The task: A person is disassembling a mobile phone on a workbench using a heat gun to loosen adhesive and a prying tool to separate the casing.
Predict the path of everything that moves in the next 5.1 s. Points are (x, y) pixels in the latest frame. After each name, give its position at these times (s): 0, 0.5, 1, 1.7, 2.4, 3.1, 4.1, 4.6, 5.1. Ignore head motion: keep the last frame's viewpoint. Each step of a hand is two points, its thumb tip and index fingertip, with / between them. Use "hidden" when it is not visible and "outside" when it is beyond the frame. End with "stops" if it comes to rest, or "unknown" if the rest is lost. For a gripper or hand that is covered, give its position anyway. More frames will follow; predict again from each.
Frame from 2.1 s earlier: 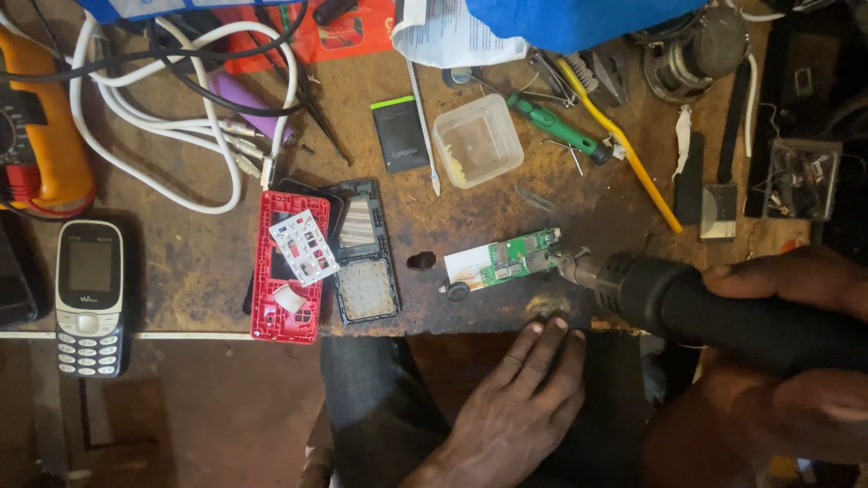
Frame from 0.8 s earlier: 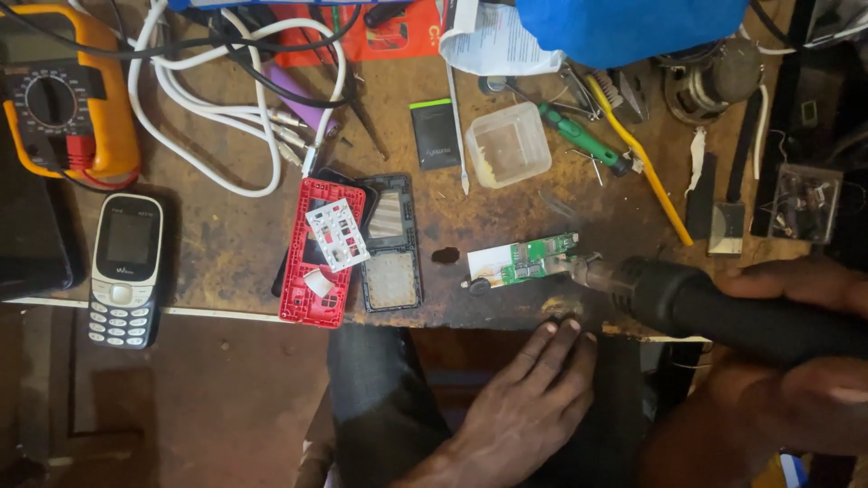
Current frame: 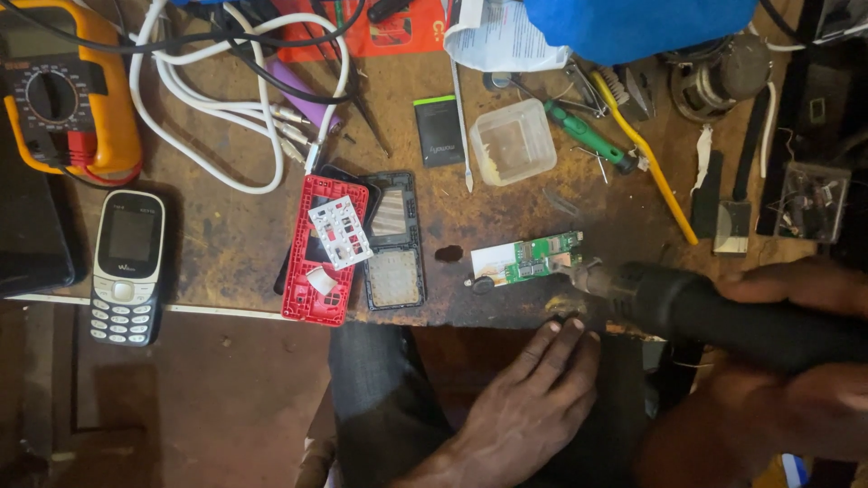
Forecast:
black hot air gun: (713, 317) (734, 311) (720, 310) (709, 311) (734, 310) (720, 312) (726, 314) (724, 316) (739, 325)
right hand: outside/(744, 297) outside/(753, 290) outside/(747, 282) outside/(739, 294) outside/(755, 301) outside/(749, 303) outside/(774, 296) outside/(812, 292) outside/(858, 313)

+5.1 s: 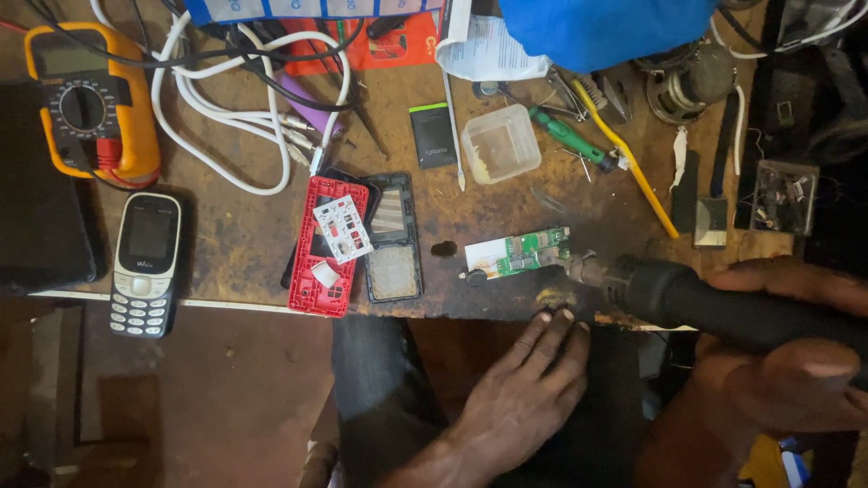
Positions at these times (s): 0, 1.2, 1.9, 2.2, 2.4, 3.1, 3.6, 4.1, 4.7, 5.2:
black hot air gun: (705, 304) outside outside outside outside outside outside outside stops
left hand: (574, 388)/(585, 361) (660, 427)/(661, 407) outside outside outside outside outside outside outside (838, 400)/(845, 347)
right hand: (842, 342)/(813, 290) outside outside outside outside outside outside outside outside outside

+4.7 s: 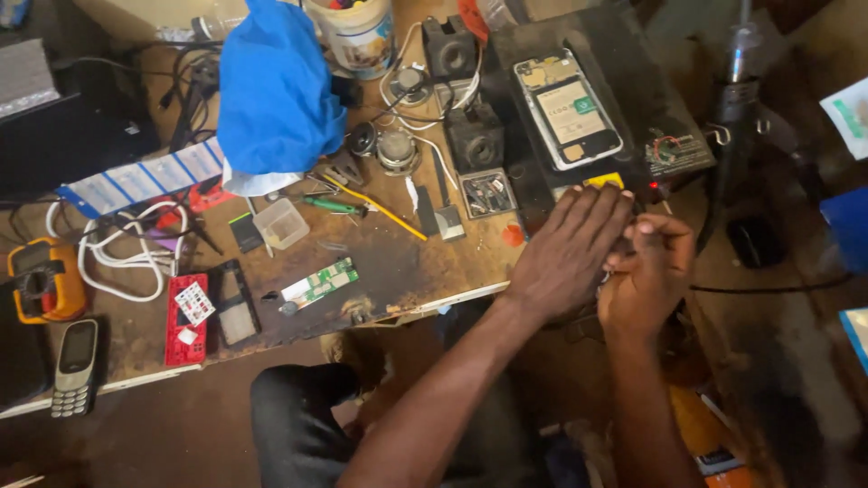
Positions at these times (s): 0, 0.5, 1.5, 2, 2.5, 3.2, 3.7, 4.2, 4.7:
red phone casing with white sticker: (187, 320) (187, 320) (187, 320) (187, 320) (164, 335) (185, 321) (182, 324) (175, 325) (177, 330)
black phone front housing with keypad: (233, 304) (233, 304) (233, 304) (233, 304) (233, 304) (221, 311) (246, 315) (241, 324) (212, 346)
left hand: (614, 243)/(626, 196) (468, 317)/(458, 284) (357, 351)/(366, 326) (161, 361)/(145, 351) (215, 348)/(137, 339) (207, 336)/(154, 324) (200, 351)/(140, 334) (193, 347)/(127, 338) (185, 363)/(227, 360)
right hand: (646, 222)/(648, 224) (533, 259)/(530, 261) (380, 288)/(379, 269) (368, 288)/(371, 276) (374, 286)/(378, 279) (221, 386)/(219, 353) (260, 368)/(243, 354) (254, 369)/(234, 360) (228, 387)/(219, 383)

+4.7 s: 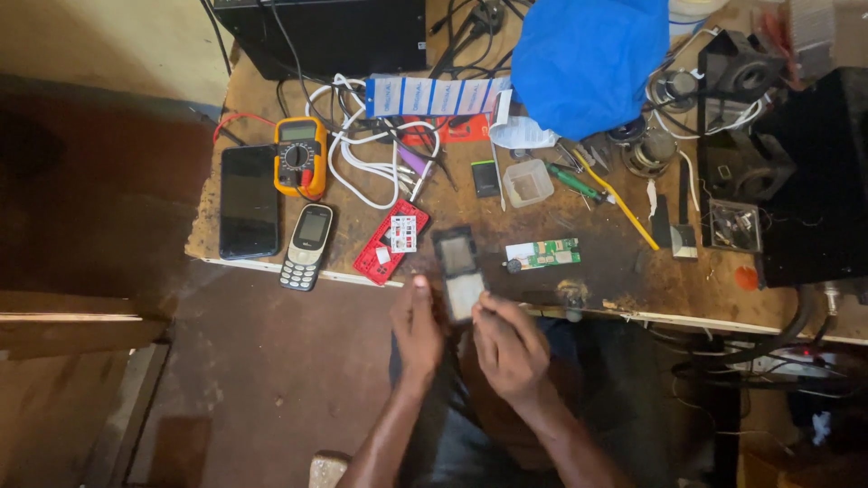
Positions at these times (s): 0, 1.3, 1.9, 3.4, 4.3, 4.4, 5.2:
black phone front housing with keypad: (460, 272) (452, 299) (471, 321) (463, 327) (463, 332) (465, 333) (460, 328)
yellow toothbrush: (617, 198) (641, 187) (514, 343) (474, 325) (488, 338) (481, 338) (468, 329)
left hand: (416, 277)/(443, 289) (417, 276)/(475, 267) (443, 303)/(494, 289) (437, 311)/(464, 290) (432, 308)/(477, 293) (433, 306)/(478, 291) (428, 302)/(464, 294)
right hand: (475, 316)/(472, 310) (657, 236)/(656, 208) (539, 389)/(524, 358) (497, 374)/(482, 333) (503, 382)/(497, 342) (501, 380)/(494, 341) (493, 381)/(481, 334)

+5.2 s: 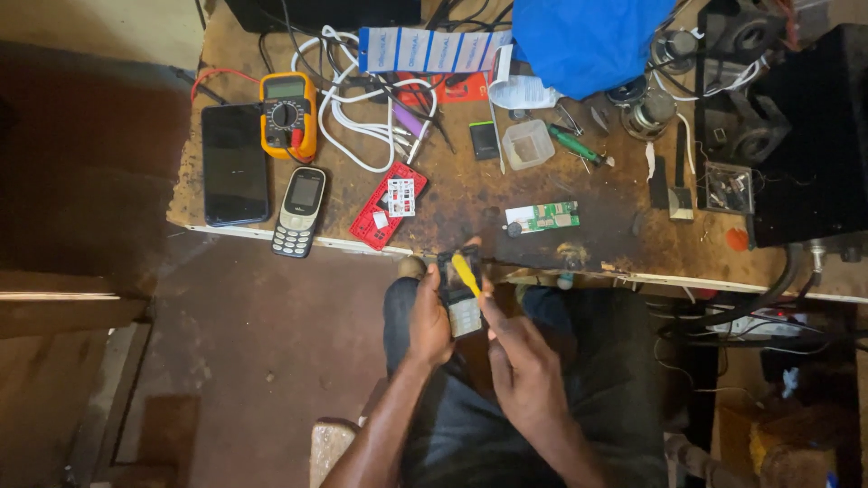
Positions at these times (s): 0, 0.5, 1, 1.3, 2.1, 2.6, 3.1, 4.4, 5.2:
yellow toothbrush: (476, 290) (505, 285) (490, 296) (488, 294) (480, 296) (492, 288) (482, 297) (470, 317) (469, 354)
left hand: (431, 267)/(466, 258) (430, 268)/(483, 269) (432, 268)/(480, 249) (438, 273)/(476, 262) (435, 272)/(473, 257) (439, 271)/(481, 257) (438, 274)/(477, 267) (439, 270)/(488, 254) (426, 266)/(475, 250)
right hand: (501, 342)/(489, 296) (519, 330)/(514, 290) (509, 339)/(502, 299) (512, 341)/(500, 299) (509, 341)/(494, 298) (520, 337)/(505, 293) (504, 344)/(494, 298) (496, 370)/(480, 324) (498, 408)/(477, 356)

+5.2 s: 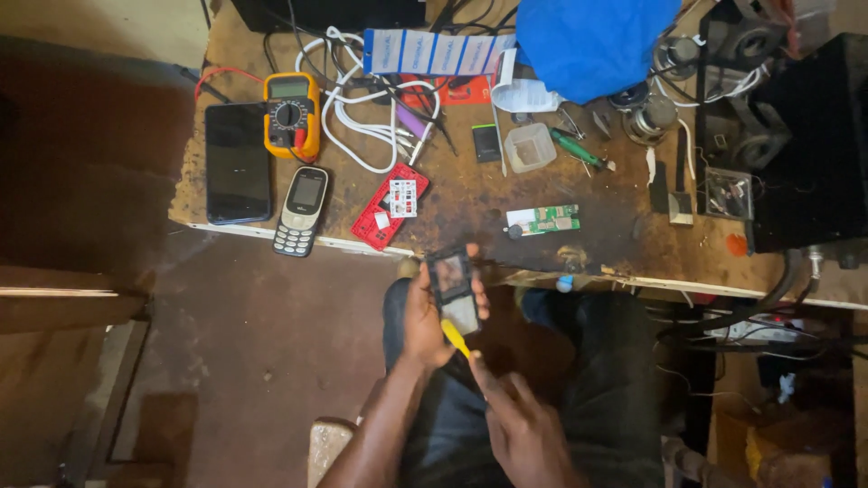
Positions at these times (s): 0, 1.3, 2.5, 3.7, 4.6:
black phone front housing with keypad: (454, 293) (440, 287) (442, 286) (451, 292) (437, 287)
yellow toothbrush: (467, 354) (490, 346) (486, 331) (489, 323) (486, 338)
left hand: (425, 265)/(474, 250) (403, 263)/(452, 248) (403, 265)/(441, 256) (419, 268)/(460, 261) (401, 266)/(445, 255)
right hand: (495, 408)/(475, 356) (514, 396)/(501, 351) (505, 381)/(495, 337) (505, 371)/(500, 328) (502, 392)/(496, 340)

